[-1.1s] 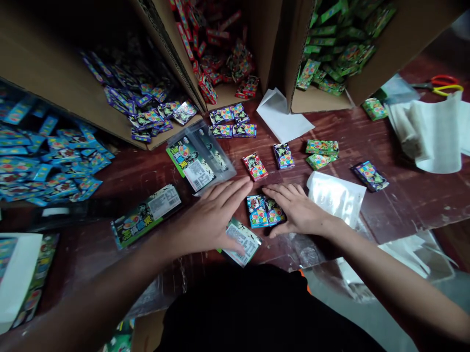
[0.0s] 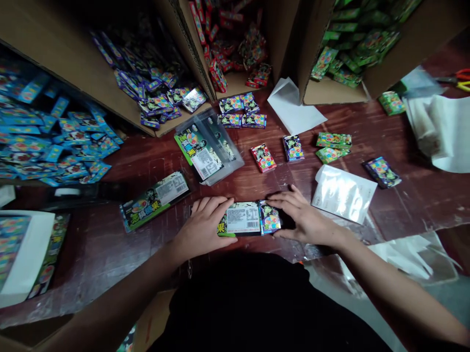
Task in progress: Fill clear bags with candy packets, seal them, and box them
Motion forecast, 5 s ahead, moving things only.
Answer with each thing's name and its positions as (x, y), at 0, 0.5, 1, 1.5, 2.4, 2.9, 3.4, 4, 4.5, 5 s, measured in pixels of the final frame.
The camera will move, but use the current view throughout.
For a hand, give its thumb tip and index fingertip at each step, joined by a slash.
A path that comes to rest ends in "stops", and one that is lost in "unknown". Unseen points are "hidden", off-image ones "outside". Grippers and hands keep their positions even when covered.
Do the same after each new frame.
clear bag with printed card: (234, 218) (234, 215) (234, 214) (238, 212) (228, 210) (228, 210) (228, 210) (240, 214) (241, 217) (237, 215)
purple candy packet: (272, 218) (272, 207) (268, 213) hidden hidden hidden hidden hidden hidden hidden
red candy packet: (263, 157) (263, 157) (263, 157) (263, 157) (286, 212) (287, 217) (288, 219) (275, 216) hidden hidden
green candy packet: (334, 141) (334, 141) (334, 141) (334, 141) (315, 210) (313, 211) (312, 227) (292, 224) (276, 219) (265, 213)
left hand: (232, 237)/(232, 200) (235, 233)/(231, 198) (237, 233)/(232, 197) (237, 232)/(235, 196) (294, 224)/(298, 187) (292, 229)/(303, 201) (295, 240)/(304, 197) (246, 232)/(250, 199) (248, 237)/(254, 202) (248, 233)/(250, 198)
right hand: (276, 235)/(268, 204) (273, 224)/(275, 194) (268, 232)/(266, 200) (265, 233)/(264, 205) (335, 215)/(326, 199) (325, 224)/(323, 210) (302, 246)/(314, 201) (282, 232)/(285, 202) (282, 239)/(276, 206) (270, 232)/(264, 199)

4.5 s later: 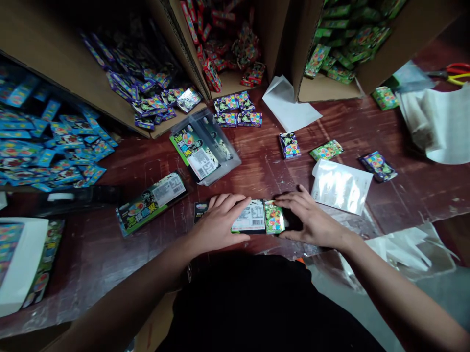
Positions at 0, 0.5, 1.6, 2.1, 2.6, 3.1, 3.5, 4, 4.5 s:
clear bag with printed card: (239, 216) (234, 214) (158, 230) stops
clear bag with printed card: (196, 151) (196, 151) (196, 151) (229, 189) (245, 217) (243, 218) (233, 229) (239, 213) (234, 207)
green candy packet: (274, 217) (262, 211) hidden hidden hidden hidden hidden hidden hidden
left hand: (246, 236)/(251, 201) (246, 232)/(247, 197) (186, 212)/(184, 197) (229, 169)/(231, 162) (256, 200)/(258, 198) (251, 193)/(251, 199) (245, 211)/(242, 219) (237, 204)/(241, 199) (77, 173)/(61, 169)
right hand: (280, 236)/(273, 204) (268, 230)/(261, 197) (235, 186)/(225, 186) (245, 250)/(233, 217) (260, 187)/(260, 175) (254, 185)/(262, 179) (252, 210)/(256, 211) (255, 196)/(257, 190) (231, 184)/(235, 172)

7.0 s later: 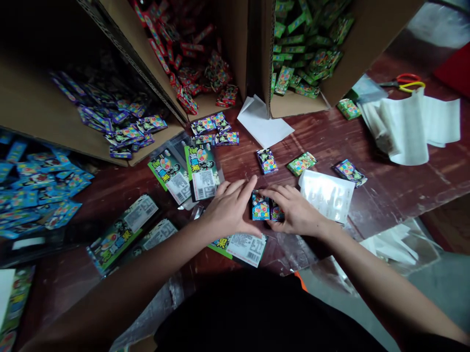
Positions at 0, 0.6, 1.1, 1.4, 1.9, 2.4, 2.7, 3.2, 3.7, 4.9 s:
clear bag with printed card: (236, 244) (248, 235) (250, 233) (249, 228) (250, 221) (250, 220) (241, 220) stops
green candy packet: (302, 164) (302, 164) (302, 164) (302, 164) (302, 164) (302, 164) (298, 167) (301, 190) (303, 231) (323, 219)
blue candy packet: (260, 206) (282, 244) (280, 236) hidden hidden hidden hidden hidden hidden hidden
purple candy packet: (277, 210) (295, 251) (289, 237) (286, 234) (284, 225) hidden hidden hidden hidden hidden
red candy packet: hidden hidden hidden hidden hidden hidden hidden (223, 89) (296, 230) (317, 240)
left hand: (259, 236)/(257, 182) (248, 255)/(255, 218) (253, 252)/(257, 213) (253, 248)/(256, 211) (247, 236)/(260, 207) (253, 241)/(254, 203) (240, 157)/(240, 139) (229, 100)/(220, 82) (306, 255)/(299, 227) (316, 252)/(318, 211)
right hand: (270, 220)/(262, 190) (287, 260)/(283, 229) (297, 257)/(291, 224) (293, 254)/(285, 223) (291, 243)/(281, 212) (284, 241)/(278, 212) (296, 175)/(304, 156) (302, 196)/(310, 182) (324, 240)/(320, 219) (331, 226)/(352, 218)

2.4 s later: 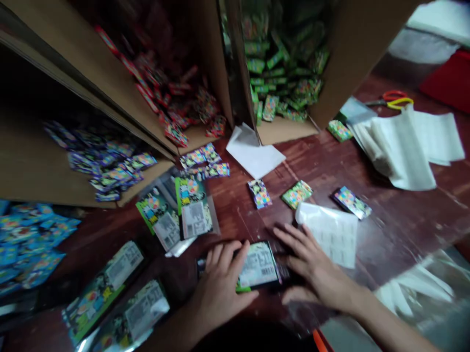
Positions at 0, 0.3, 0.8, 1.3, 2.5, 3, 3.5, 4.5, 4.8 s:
clear bag with printed card: (246, 267) (236, 270) (236, 270) (236, 270) (236, 270) (247, 264) (250, 286) (253, 279) (256, 280)
green candy packet: (297, 194) (296, 195) (301, 227) (312, 277) (336, 260) (337, 287) (317, 278) (307, 284) (300, 291)
red candy packet: hidden hidden (212, 126) (298, 285) (325, 293) (320, 291) (301, 274) (289, 283) hidden
left hand: (252, 293)/(250, 246) (230, 198)/(230, 178) (218, 136)/(208, 120) (312, 321)/(302, 281) (326, 308)/(323, 256) (280, 307)/(274, 240) (256, 311)/(263, 266) (257, 303)/(264, 258) (260, 304)/(270, 260)
right hand: (286, 298)/(278, 257) (293, 210)/(300, 188) (300, 244)/(308, 228) (334, 293)/(325, 267) (340, 273)/(364, 258) (339, 334)/(317, 263) (306, 299)/(302, 261) (310, 330)/(297, 264) (311, 320)/(295, 272)

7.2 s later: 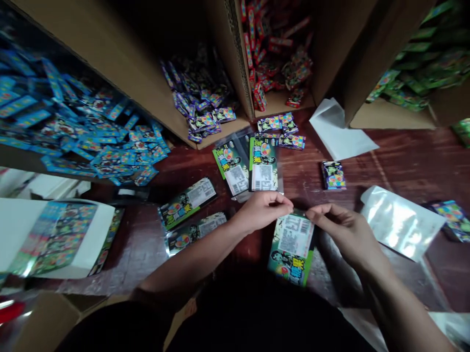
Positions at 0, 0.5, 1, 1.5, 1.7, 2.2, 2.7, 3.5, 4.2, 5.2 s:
clear bag with printed card: (292, 249) (295, 237) (305, 244) (305, 244) (305, 244) (305, 244) (305, 244) (305, 244) (285, 248) (262, 240)
white sticker sheet: (402, 222) (402, 213) (370, 222) (367, 221) (370, 220) (382, 227) (372, 227) (388, 237) (374, 254) (374, 254)
left hand: (293, 211)/(293, 211) (294, 208)/(293, 206) (369, 209)/(373, 191) (359, 187)/(343, 195) (367, 192)/(354, 193) (377, 203)/(362, 193) (369, 234)/(370, 232) (369, 238)/(370, 235) (281, 214)/(288, 203) (253, 212)/(254, 190)
right hand: (309, 214)/(308, 216) (359, 212)/(367, 188) (408, 224)/(403, 210) (419, 213)/(411, 223) (422, 215)/(412, 223) (424, 224)/(413, 234) (405, 227)/(410, 214) unknown

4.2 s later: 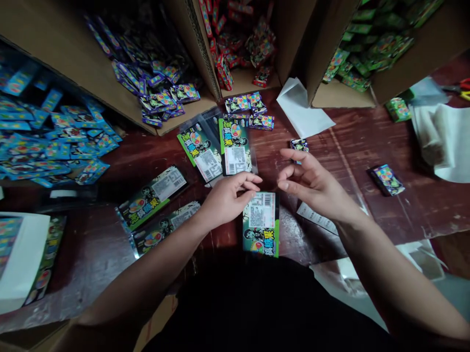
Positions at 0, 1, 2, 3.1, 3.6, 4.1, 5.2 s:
clear bag with printed card: (166, 229) (166, 229) (166, 229) (166, 229) (166, 229) (166, 229) (254, 223)
clear bag with printed card: (261, 224) (237, 221) (254, 245) (251, 245) (228, 254) (76, 296) (87, 278)
left hand: (255, 194)/(261, 183) (227, 195)/(227, 174) (248, 221)/(250, 206) (253, 214)/(253, 208) (235, 218)/(237, 213) (92, 230)/(88, 229) (243, 188)/(244, 187)
right hand: (283, 186)/(282, 154) (295, 198)/(316, 160) (276, 213)/(290, 179) (273, 220)/(274, 214) (243, 217)/(237, 212) (226, 227)/(223, 208) (264, 192)/(264, 185)

